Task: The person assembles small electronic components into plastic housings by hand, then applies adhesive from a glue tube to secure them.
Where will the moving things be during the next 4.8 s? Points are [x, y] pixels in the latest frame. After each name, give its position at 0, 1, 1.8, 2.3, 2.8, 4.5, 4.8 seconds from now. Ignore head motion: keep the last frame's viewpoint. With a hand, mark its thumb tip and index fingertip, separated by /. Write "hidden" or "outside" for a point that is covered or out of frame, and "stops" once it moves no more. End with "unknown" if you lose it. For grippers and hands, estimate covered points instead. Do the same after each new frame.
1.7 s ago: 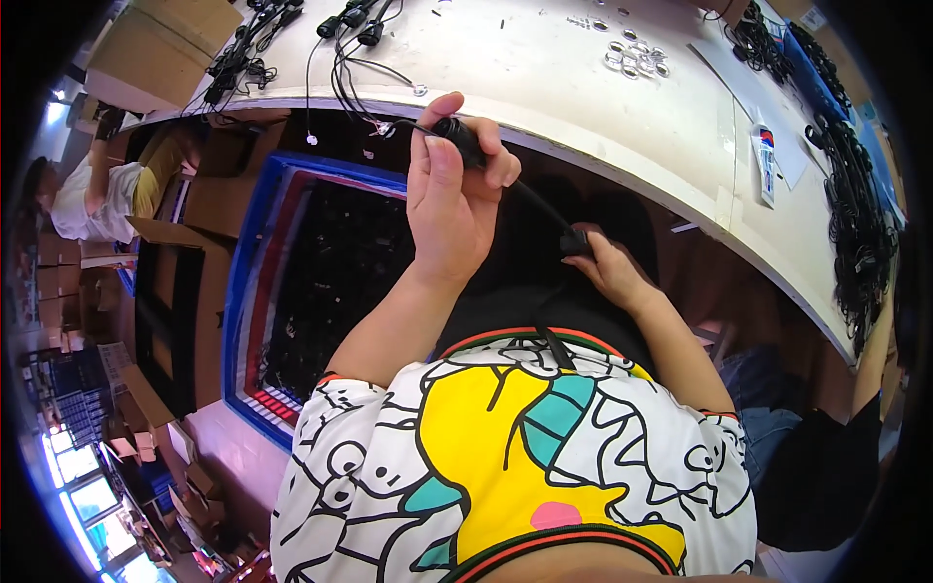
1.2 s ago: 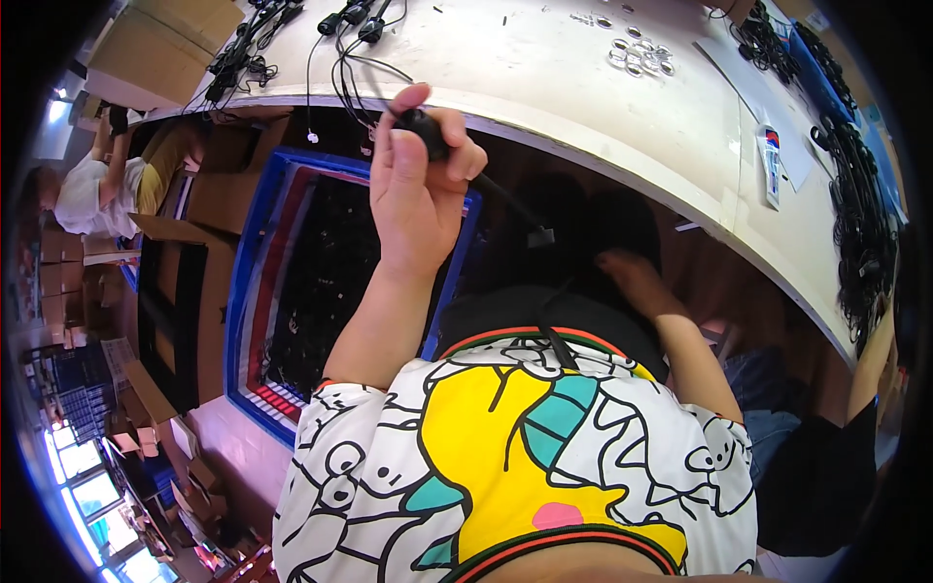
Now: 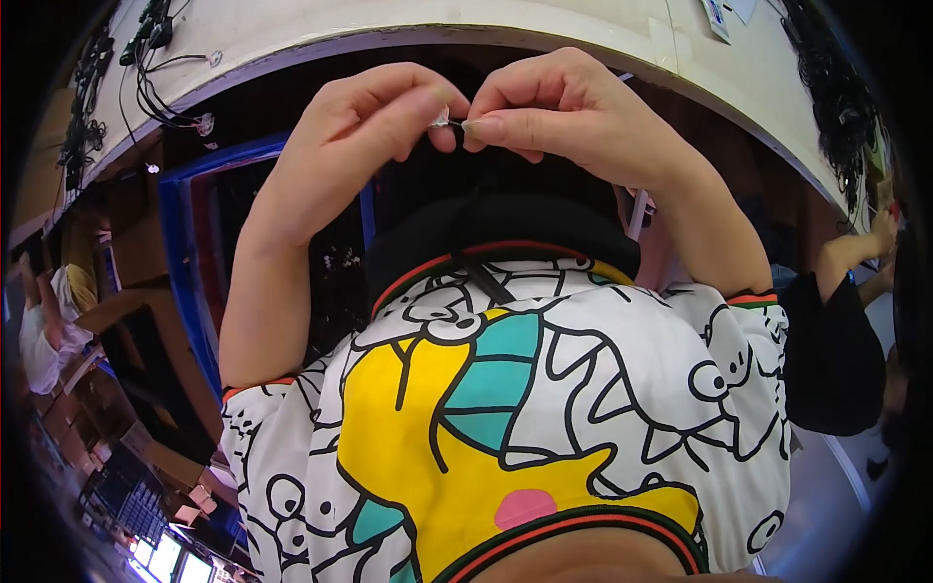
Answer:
black gooseneck lamp housing: hidden hidden hidden [452, 90] hidden [478, 95] [523, 81]
small round LED board on a wire: [440, 118] [482, 111] [498, 120] [472, 127] [443, 137] hidden hidden
left hand: [431, 102]/[453, 94] [474, 114]/[504, 119] [498, 135]/[502, 134] [490, 145]/[507, 155] [444, 120]/[468, 145] [494, 32]/[514, 51] [510, 102]/[518, 104]
right hand: [483, 130]/[482, 144] [525, 111]/[511, 92] [527, 125]/[532, 123] [561, 91]/[558, 82] [498, 122]/[490, 115] outside [576, 102]/[519, 45]

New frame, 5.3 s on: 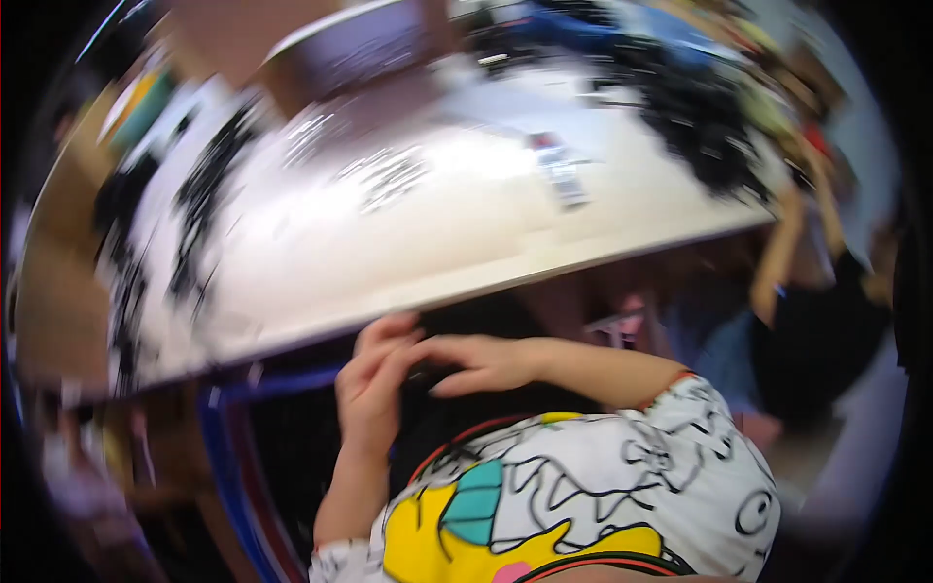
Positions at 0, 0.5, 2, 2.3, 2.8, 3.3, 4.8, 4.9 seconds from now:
black gooseneck lamp housing: [418, 373] [433, 372] [372, 390] [367, 400] [409, 387] [463, 369] hidden hidden
black scissors: hidden hidden [782, 112] [798, 122] [577, 226] [441, 212] [528, 253] [527, 246]
small black cable sheath piece: [436, 316] [438, 338] [337, 329] [335, 336] [445, 310] [493, 288] hidden hidden
left hand: [407, 353]/[421, 350] [435, 346]/[444, 361] [335, 343]/[355, 355] [333, 349]/[350, 360] [435, 332]/[459, 337] [474, 313]/[497, 315] [454, 231]/[466, 246] [452, 231]/[464, 246]
right hand: [442, 394]/[412, 364] [438, 390]/[434, 381] [774, 127]/[802, 133] [773, 126]/[811, 131] [586, 208]/[570, 170] [450, 247]/[454, 195] [549, 262]/[522, 250] [548, 259]/[524, 246]

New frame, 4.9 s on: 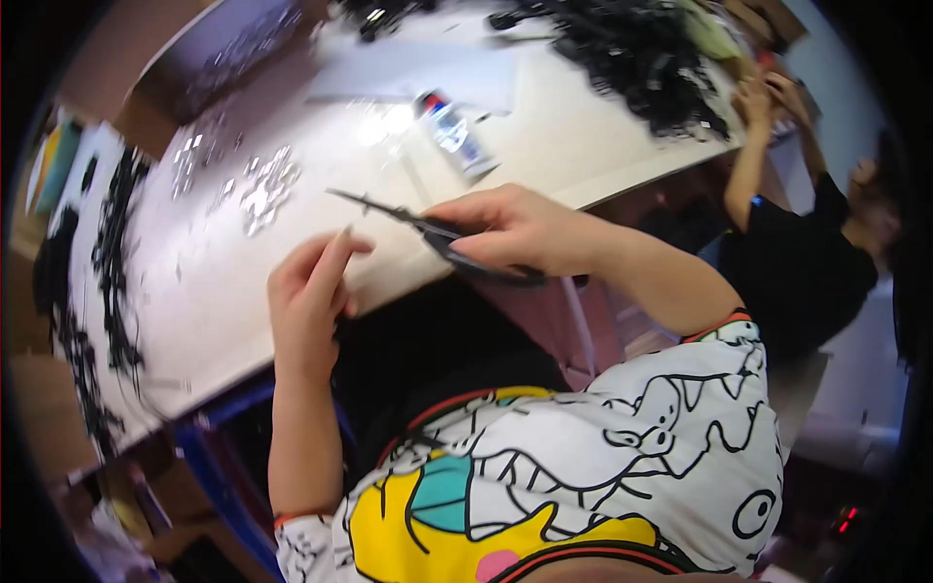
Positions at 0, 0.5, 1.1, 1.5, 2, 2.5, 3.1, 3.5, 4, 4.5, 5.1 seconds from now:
small round LED board on a wire: hidden hidden hidden hidden [349, 387] [373, 374] [391, 373] [403, 380] [373, 342] [354, 349] [365, 377]
black scissors: [440, 233] [556, 79] [570, 85] stops
left hand: [342, 241]/[363, 252] [361, 347]/[383, 344] [374, 389]/[395, 389] [359, 405]/[366, 401] [322, 376]/[357, 378] [367, 377]/[369, 371] [380, 376]/[383, 370] [393, 380]/[396, 379] [360, 353]/[369, 347] [350, 363]/[359, 356] [357, 390]/[363, 376]
right hand: [465, 252]/[436, 234] [563, 91]/[566, 73] [351, 204]/[355, 204] [255, 352]/[252, 350] [372, 373]/[371, 372] [391, 349]/[392, 360] [401, 361]/[409, 366] [404, 363]/[412, 367] [397, 340]/[387, 327] [388, 349]/[372, 346] [377, 379]/[373, 369]

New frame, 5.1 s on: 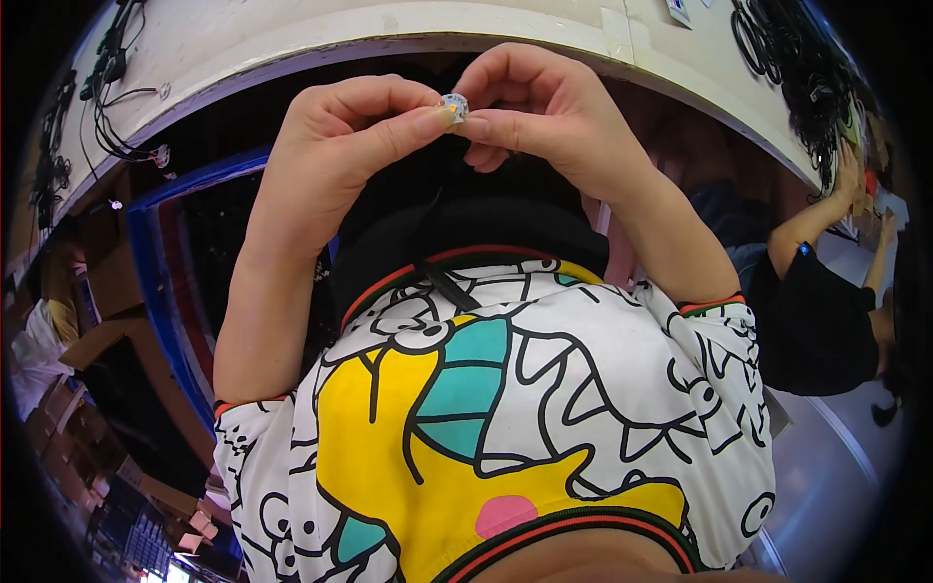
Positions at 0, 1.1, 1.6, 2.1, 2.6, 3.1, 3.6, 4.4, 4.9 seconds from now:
black gooseneck lamp housing: hidden [304, 32] [358, 51] [349, 142] [354, 139] [357, 109] [364, 121] [366, 120] [373, 79]
small round LED board on a wire: [453, 108] [438, 68] hidden hidden hidden hidden hidden hidden [503, 70]
white glue tube: [678, 12] outside [514, 74] [446, 166] [449, 169] [531, 143] [574, 142] [543, 161] [589, 2]
left hand: [437, 113]/[448, 107] [368, 31]/[364, 23] [442, 55]/[440, 31] [421, 143]/[416, 115] [422, 149]/[417, 120] [428, 129]/[430, 97] [419, 146]/[423, 118] [410, 134]/[425, 105] [430, 108]/[423, 32]
right hand: [473, 115]/[464, 108] outside [514, 16]/[519, 16] [427, 135]/[448, 132] [428, 132]/[443, 139] [494, 85]/[486, 121] [491, 60]/[552, 152] [437, 116]/[453, 155] outside

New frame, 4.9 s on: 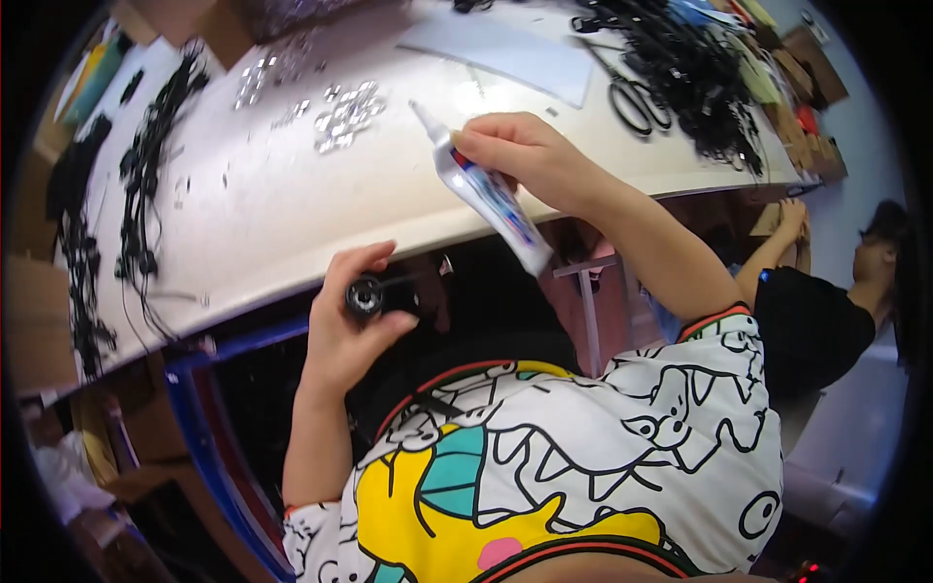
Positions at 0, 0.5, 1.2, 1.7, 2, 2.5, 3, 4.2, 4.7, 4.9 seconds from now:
black gooseneck lamp housing: [364, 297] [351, 278] [347, 308] [273, 304] [259, 296] [297, 276] [336, 284] [367, 287] [298, 296] [303, 286]
small round LED board on a wire: [445, 267] [446, 222] [370, 220] [371, 244] [223, 264] [334, 194] [334, 272] [367, 287] [298, 296] [303, 286]
white glue tube: [484, 192] [494, 72] stops
left hand: [406, 311]/[386, 251] [344, 295]/[359, 250] [361, 337]/[364, 268] [293, 326]/[289, 261] [272, 307]/[269, 252] [332, 289]/[300, 239] [333, 291]/[343, 254] [372, 307]/[383, 263] [303, 322]/[316, 270] [323, 311]/[315, 251]
right hand: [462, 141]/[462, 173] [518, 51]/[528, 54] [346, 152]/[343, 139] [424, 305]/[401, 292] [415, 351]/[397, 341] [412, 330]/[413, 327] [421, 301]/[438, 300] [417, 303]/[434, 305] [412, 168]/[403, 150] [390, 103]/[382, 84]

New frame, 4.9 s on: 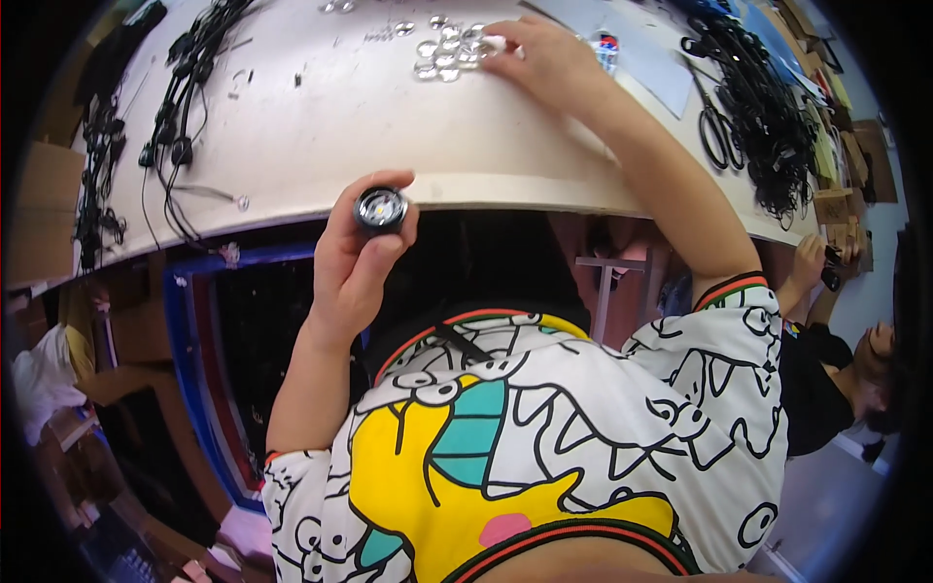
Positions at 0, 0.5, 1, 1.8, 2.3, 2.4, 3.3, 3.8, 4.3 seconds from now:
black gooseneck lamp housing: [380, 210] [422, 197] [427, 205] [374, 220] [382, 225] [395, 223] [442, 241] [461, 252] [463, 267]
small round LED board on a wire: [380, 210] [422, 195] hidden hidden hidden hidden hidden hidden hidden
clear round lens: [493, 45] [443, 164] [427, 204] [376, 217] [383, 223] [395, 220] hidden hidden hidden
black ring cap: hidden hidden hidden outside [505, 103] [511, 100] [466, 233] [472, 241] [480, 253]
left hand: [400, 241]/[401, 176] [436, 231]/[437, 196] [444, 234]/[443, 193] [379, 235]/[401, 217] [381, 244]/[404, 211] [396, 247]/[414, 215] [452, 262]/[459, 229] [474, 272]/[478, 241] [458, 304]/[469, 272]
right hand: [495, 54]/[490, 34] [462, 161]/[447, 135] [482, 182]/[447, 140] outside [499, 85]/[510, 67] [509, 104]/[505, 78] [486, 246]/[451, 208] [496, 252]/[452, 215] [504, 265]/[462, 236]

